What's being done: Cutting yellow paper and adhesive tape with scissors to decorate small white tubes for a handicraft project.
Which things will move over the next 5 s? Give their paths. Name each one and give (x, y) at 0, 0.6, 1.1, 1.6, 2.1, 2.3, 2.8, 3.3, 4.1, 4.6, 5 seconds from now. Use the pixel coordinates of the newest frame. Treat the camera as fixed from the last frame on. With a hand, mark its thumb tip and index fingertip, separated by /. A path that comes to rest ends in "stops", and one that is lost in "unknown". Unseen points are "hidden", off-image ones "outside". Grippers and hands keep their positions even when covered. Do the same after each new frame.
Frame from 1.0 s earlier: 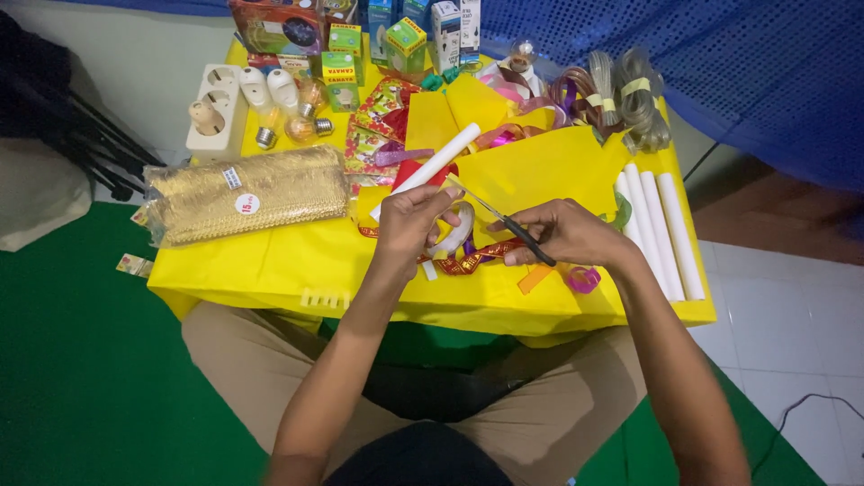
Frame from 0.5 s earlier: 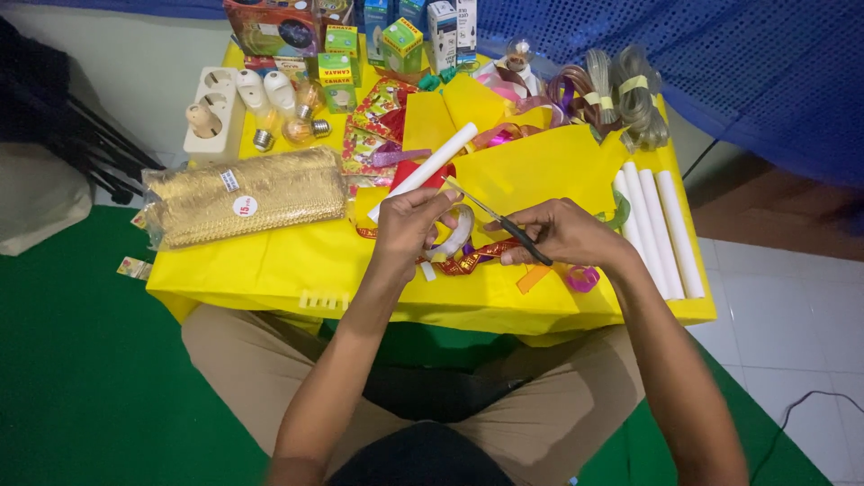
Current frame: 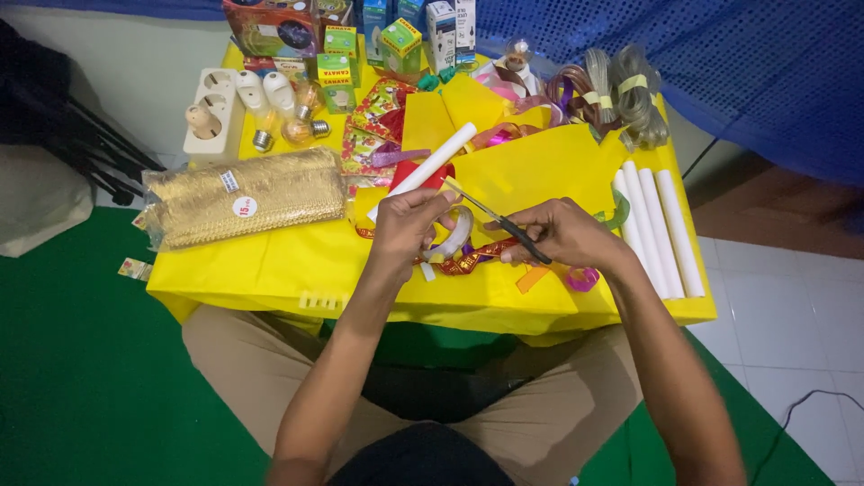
black-handled scissors: (504, 221) (505, 219) (504, 212) (502, 215) (508, 154) (494, 150) (472, 166) (355, 267) (467, 139) (477, 152) (495, 155)
yellow adhesive tape roll: (448, 229) (418, 225) (409, 175) (413, 175) (410, 182) (405, 183) (370, 174) (298, 166) (440, 212) (454, 215) (457, 229)
small yellow tape piece: hidden (450, 195) (448, 192) (444, 187) (440, 183) (438, 180) (428, 217) (378, 251) (305, 300) stops
left hand: (453, 195)/(455, 200) (442, 211)/(444, 211) (441, 178)/(434, 162) (435, 185)/(433, 160) (437, 176)/(425, 155) (434, 176)/(421, 154) (375, 156)/(384, 158) (275, 139)/(284, 119) (445, 206)/(463, 176) (467, 210)/(472, 168) (466, 204)/(479, 207)
right hand: (502, 262)/(494, 233) (516, 243)/(502, 219) (530, 236)/(509, 205) (522, 242)/(508, 204) (454, 180)/(466, 159) (441, 177)/(456, 150) (434, 210)/(438, 182) (376, 296)/(363, 268) (459, 176)/(461, 147) (467, 193)/(469, 165) (475, 200)/(476, 167)

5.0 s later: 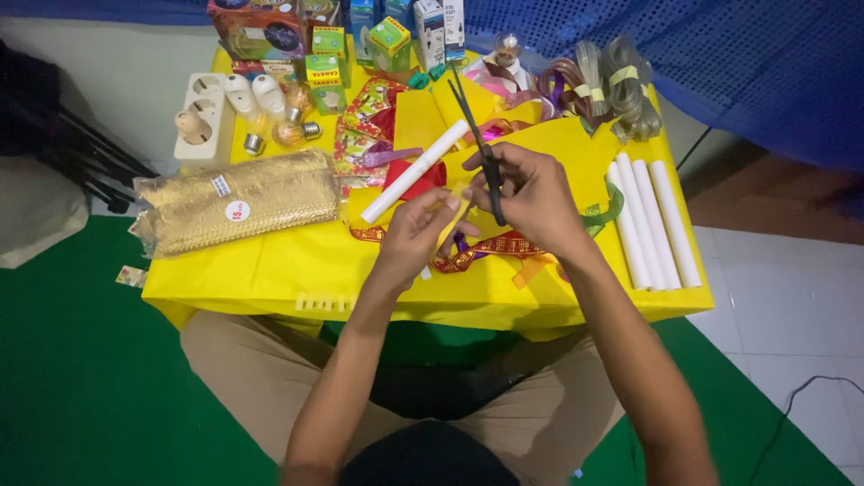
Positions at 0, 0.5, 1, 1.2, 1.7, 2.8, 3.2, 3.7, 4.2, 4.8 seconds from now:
black-handled scissors: (485, 151) (504, 213) (500, 217) (500, 216) (502, 216) (517, 191) (496, 205) (505, 204) (485, 155) (480, 159)
yellow adhesive tape roll: (450, 227) (437, 213) (440, 216) (440, 216) (439, 216) (406, 205) (396, 172) (378, 171) (386, 179) (382, 181)
small yellow tape piece: hidden hidden hidden hidden (447, 175) (460, 162) (432, 198) (422, 176) (429, 186) (423, 189)
left hand: (458, 201)/(472, 204) (437, 181)/(447, 185) (441, 186)/(451, 192) (441, 185)/(450, 191) (443, 186)/(451, 191) (425, 195)/(426, 192) (411, 180)/(404, 156) (411, 173)/(394, 149) (424, 175)/(405, 150) (413, 180)/(399, 162)
right hand: (466, 197)/(466, 164) (494, 256)/(496, 234) (493, 259)/(490, 235) (493, 257)/(486, 233) (497, 258)/(488, 233) (538, 214)/(521, 193) (533, 222)/(509, 198) (480, 227)/(486, 209) (437, 178)/(449, 155) (431, 182)/(442, 164)

